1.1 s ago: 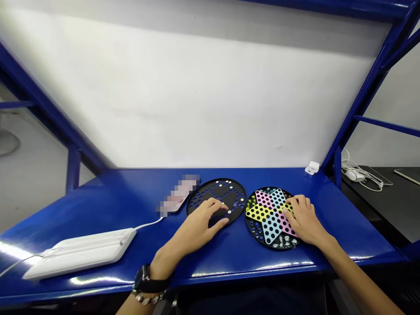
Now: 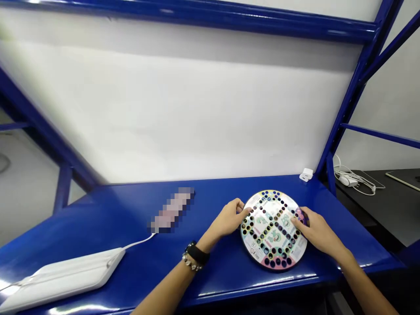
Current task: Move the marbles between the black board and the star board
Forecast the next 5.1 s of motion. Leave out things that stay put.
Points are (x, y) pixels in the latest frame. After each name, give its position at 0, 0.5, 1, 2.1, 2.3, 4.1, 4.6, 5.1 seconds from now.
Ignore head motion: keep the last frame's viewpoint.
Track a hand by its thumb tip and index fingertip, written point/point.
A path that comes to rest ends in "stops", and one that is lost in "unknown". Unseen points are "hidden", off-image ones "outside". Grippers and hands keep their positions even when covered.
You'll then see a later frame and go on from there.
round black board with printed reverse: (274, 229) (262, 222) (257, 213) (257, 211) (260, 217) (218, 223) stops
left hand: (254, 206)/(245, 212) (241, 204)/(244, 201) (257, 215)/(257, 197) (238, 199)/(234, 196) (241, 194)/(238, 195) unknown
right hand: (292, 216)/(294, 214) (278, 213)/(280, 205) (253, 218)/(252, 199) (274, 189)/(273, 187) (279, 185)/(273, 188) (286, 193)/(290, 196) (283, 189)/(281, 189) (266, 191)/(265, 193)

